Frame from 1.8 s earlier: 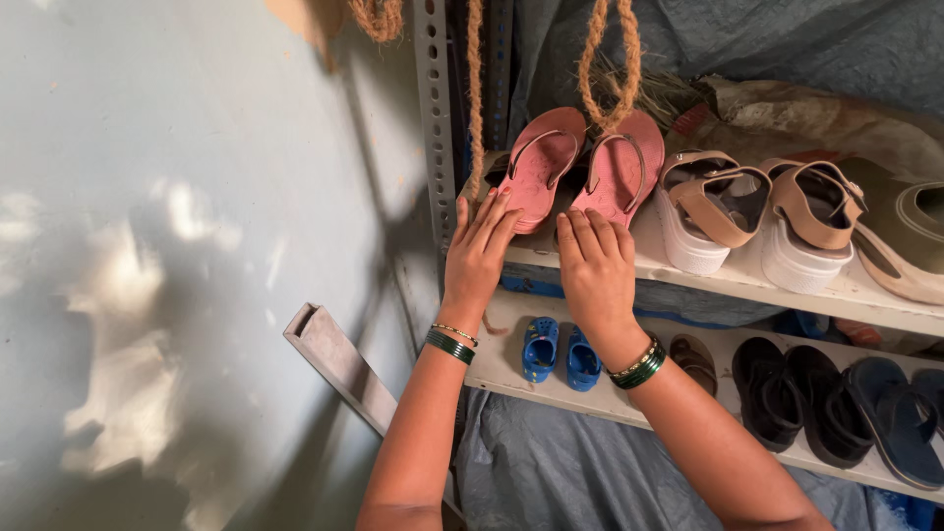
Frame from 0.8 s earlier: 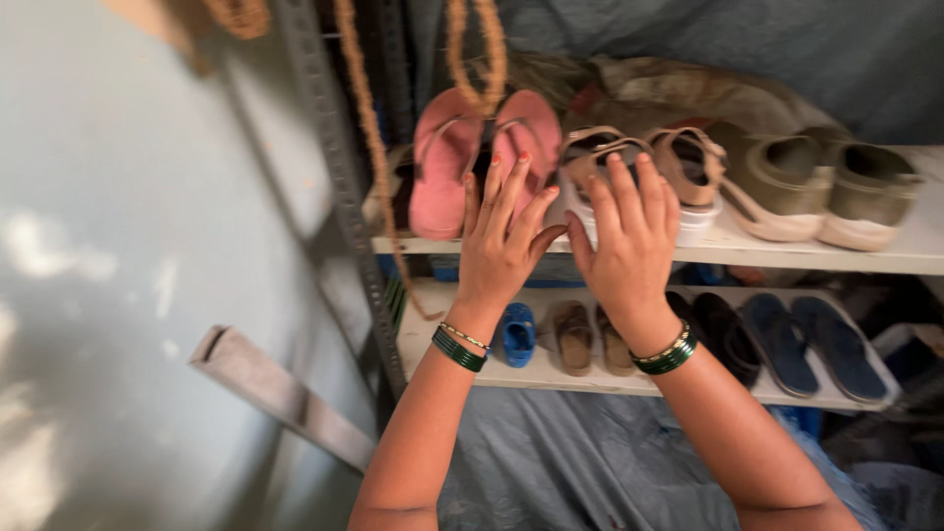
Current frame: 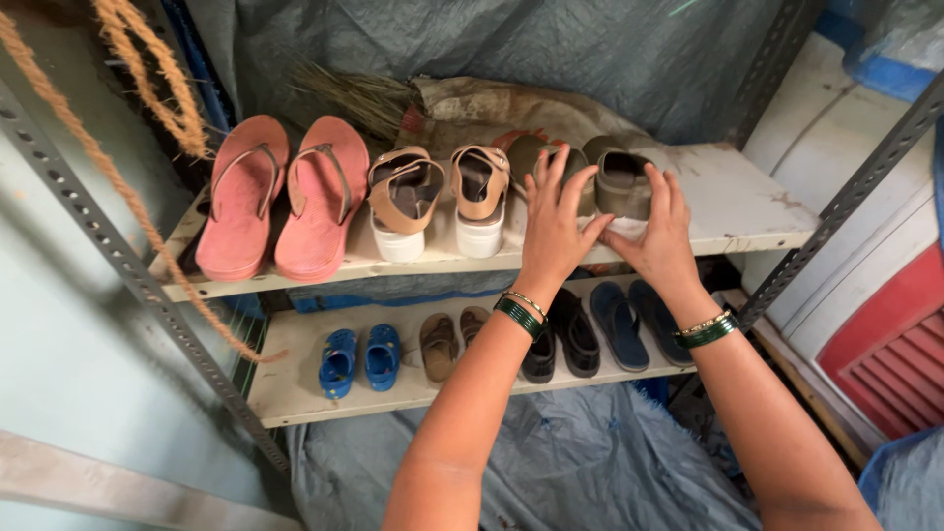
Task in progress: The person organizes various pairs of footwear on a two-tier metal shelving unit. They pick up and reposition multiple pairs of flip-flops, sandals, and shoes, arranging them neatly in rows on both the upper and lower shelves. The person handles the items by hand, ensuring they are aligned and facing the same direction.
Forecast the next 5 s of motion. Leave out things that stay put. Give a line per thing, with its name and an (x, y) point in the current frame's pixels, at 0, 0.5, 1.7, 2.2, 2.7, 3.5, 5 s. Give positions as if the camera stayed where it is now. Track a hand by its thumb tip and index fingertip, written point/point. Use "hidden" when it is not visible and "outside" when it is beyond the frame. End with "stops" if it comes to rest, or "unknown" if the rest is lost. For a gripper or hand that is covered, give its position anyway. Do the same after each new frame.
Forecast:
olive green slip-on shoe: (543, 168) (559, 174) (593, 167) (656, 155) (704, 161) (700, 174) (697, 181)
olive green slip-on shoe: (619, 177) (623, 175) (683, 156) (777, 155) (790, 150) (779, 165) (759, 167)
left hand: (611, 218)/(594, 167) (611, 227)/(574, 174) (631, 230)/(582, 181) (703, 221)/(646, 181) (753, 226)/(711, 183) (750, 230)/(710, 171) (744, 235)/(722, 163)
right hand: (603, 235)/(653, 166) (611, 232)/(650, 179) (663, 233)/(720, 198) (760, 226)/(816, 182) (768, 224)/(832, 181) (770, 219)/(832, 157) (710, 269)/(753, 228)

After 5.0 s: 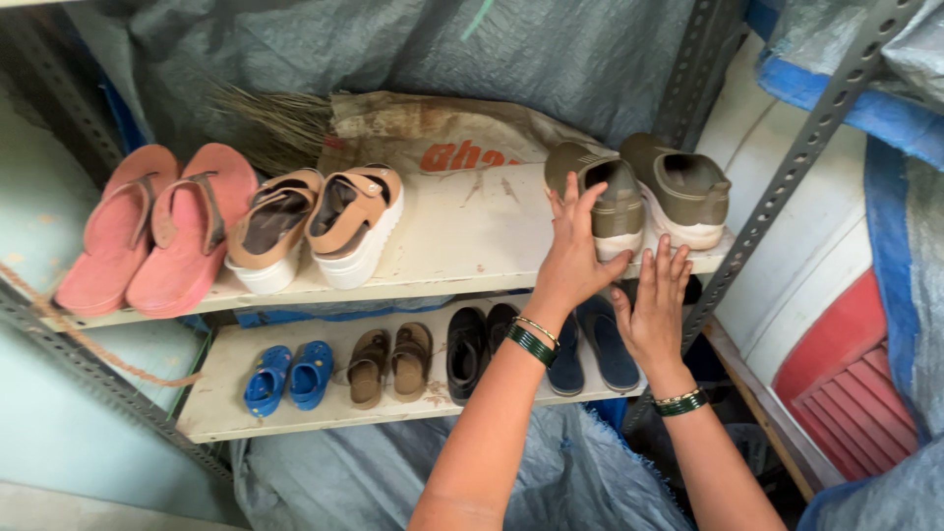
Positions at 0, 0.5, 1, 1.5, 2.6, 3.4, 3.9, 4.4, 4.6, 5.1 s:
tan sandal with white platform sole: (274, 230) (274, 230) (256, 218) (268, 217) (447, 203) (452, 199) stops
tan sandal with white platform sole: (354, 224) (354, 224) (341, 214) (398, 202) (525, 202) (524, 199) stops
left hand: (630, 257)/(600, 183) (427, 256)/(398, 220) (279, 272)/(228, 221) (281, 273)/(244, 248) (466, 254)/(445, 222) (467, 257)/(449, 217) (465, 256)/(444, 217) (468, 255)/(448, 218) (465, 255)/(440, 210) (298, 274)/(261, 241)
right hand: (612, 289)/(649, 249) (451, 261)/(484, 211) (329, 275)/(321, 215) (393, 262)/(418, 223) (523, 258)/(551, 219) (511, 255)/(541, 209) (511, 257)/(543, 206) (514, 255)/(545, 206) (513, 255)/(547, 204) (356, 286)/(370, 246)

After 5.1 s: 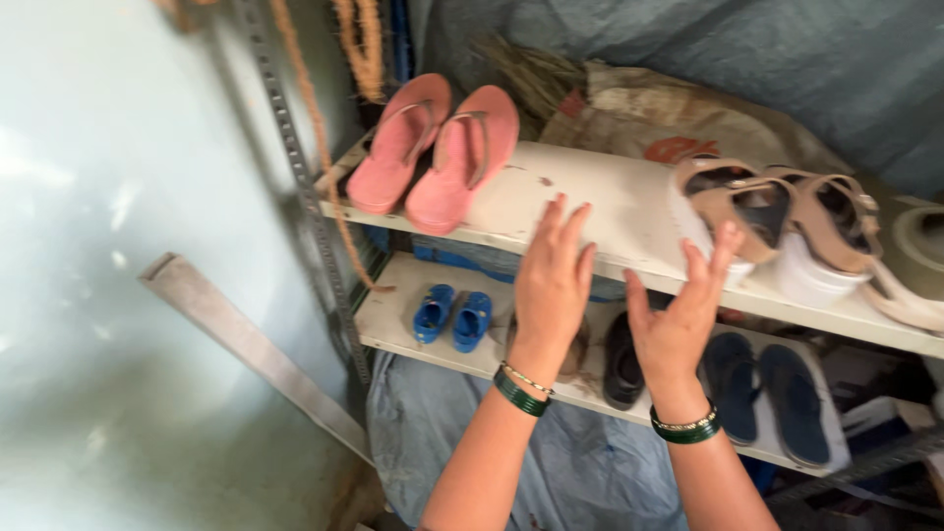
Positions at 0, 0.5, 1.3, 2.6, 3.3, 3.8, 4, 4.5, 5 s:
pink flip-flop: (398, 143) (398, 143) (405, 134) (551, 175) (556, 179) (556, 169) stops
pink flip-flop: (463, 159) (463, 159) (479, 155) (627, 191) (629, 197) (634, 184) stops
left hand: (591, 245)/(583, 204) (412, 199)/(373, 159) (405, 192)/(385, 183) (561, 226)/(527, 192) (565, 229)/(506, 191) (459, 210)/(417, 178) (411, 186)/(387, 151) (396, 210)/(382, 179) (395, 208)/(382, 187)
right hand: (628, 273)/(685, 241) (434, 236)/(472, 181) (450, 208)/(466, 187) (594, 241)/(640, 217) (601, 237)/(699, 218) (498, 239)/(546, 202) (429, 226)/(449, 178) (439, 221)/(444, 190) (444, 222)/(449, 209)

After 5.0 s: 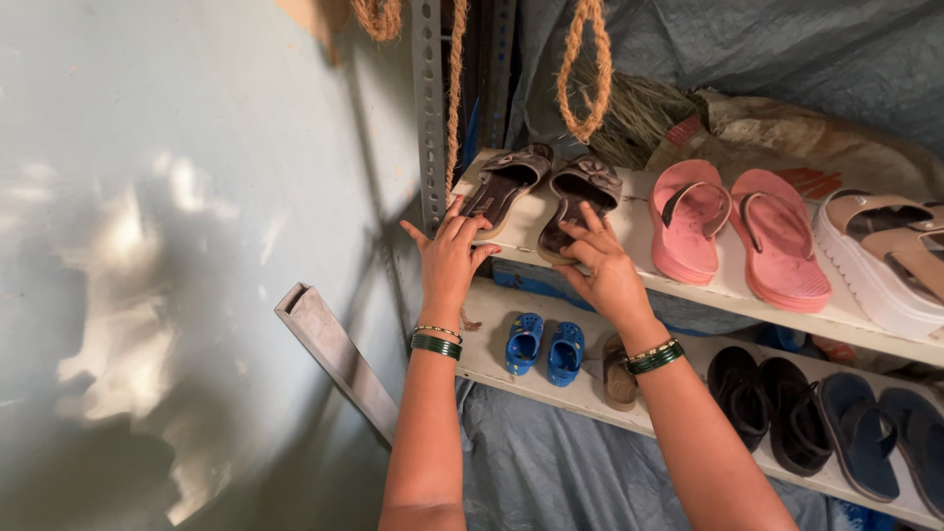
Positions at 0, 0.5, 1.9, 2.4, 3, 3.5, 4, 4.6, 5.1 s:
dark brown slide with bow: (501, 189) (499, 186) (508, 193) (529, 186) (535, 182) (531, 180) (514, 201) stops
dark brown slide with bow: (578, 207) (577, 207) (589, 205) (605, 204) (607, 199) (602, 200) (591, 219) stops
left hand: (499, 251)/(486, 228) (489, 244)/(493, 220) (552, 249)/(534, 201) (548, 234)/(541, 170) (552, 232)/(545, 171) (550, 229)/(542, 172) (536, 236)/(526, 204) (614, 341)/(620, 322) (619, 389)/(618, 361)
right hand: (560, 269)/(569, 257) (556, 268)/(570, 249) (566, 240)/(597, 222) (574, 233)/(595, 221) (576, 232)/(610, 213) (572, 229)/(611, 213) (563, 252)/(600, 231) (638, 356)/(667, 335) (646, 409)/(670, 384)

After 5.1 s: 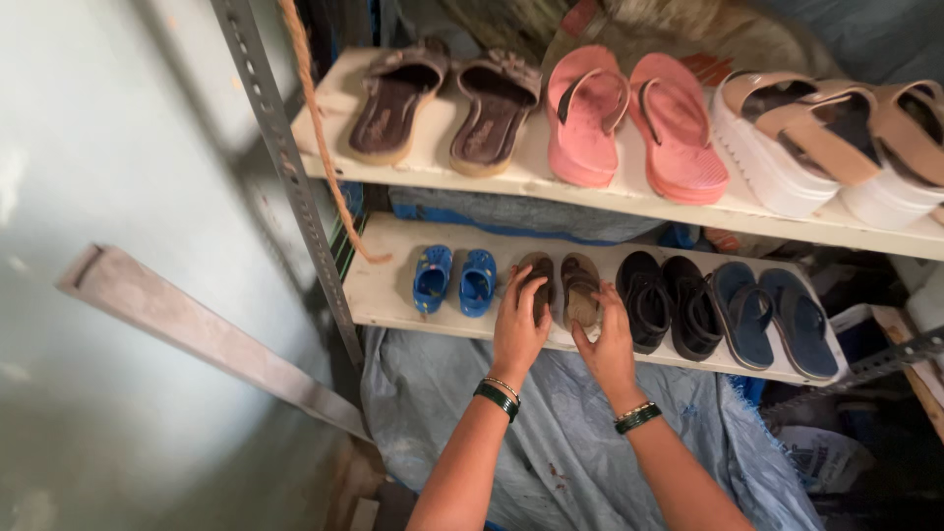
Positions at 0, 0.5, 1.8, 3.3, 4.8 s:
black lace-up shoe: (692, 307) (692, 307) (692, 307) (692, 307) (724, 304)
left hand: (547, 307)/(541, 277) (549, 307)/(529, 269) (541, 306)/(519, 266) (556, 329)/(531, 275) (649, 346)/(637, 337)
right hand: (575, 322)/(597, 293) (554, 315)/(584, 283) (569, 311)/(608, 286) (572, 314)/(593, 293) (686, 357)/(701, 356)

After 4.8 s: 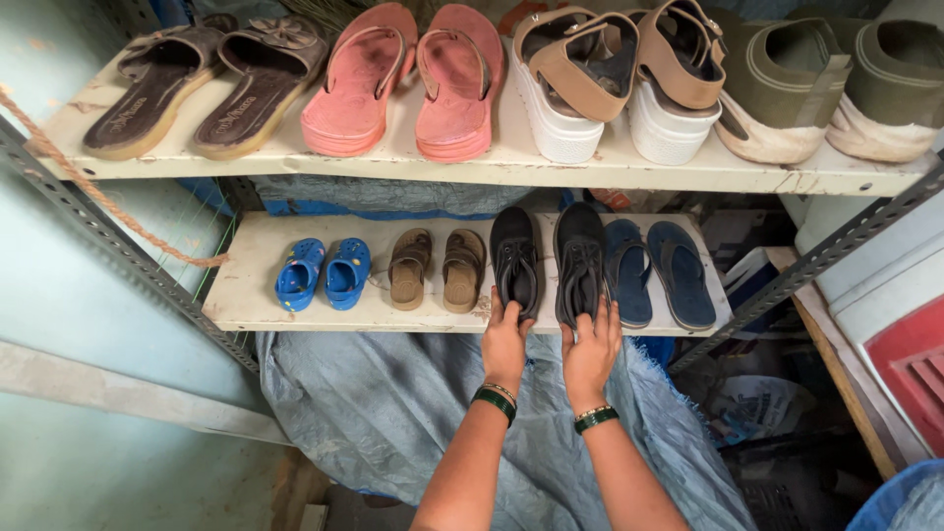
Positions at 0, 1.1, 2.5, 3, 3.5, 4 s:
black lace-up shoe: (516, 265) (400, 297) (233, 263) (229, 268) (219, 284) (219, 284)
black lace-up shoe: (580, 265) (531, 291) (267, 253) (264, 251) (257, 260) (257, 260)
left hand: (530, 318)/(516, 310) (416, 369)/(397, 357) (245, 314)/(243, 301) (243, 309)/(235, 286) (296, 304)/(278, 275) (418, 326)/(409, 288)
right hand: (565, 325)/(579, 322) (516, 350)/(532, 343) (272, 304)/(280, 293) (268, 296)/(270, 273) (308, 296)/(314, 264) (436, 306)/(449, 275)

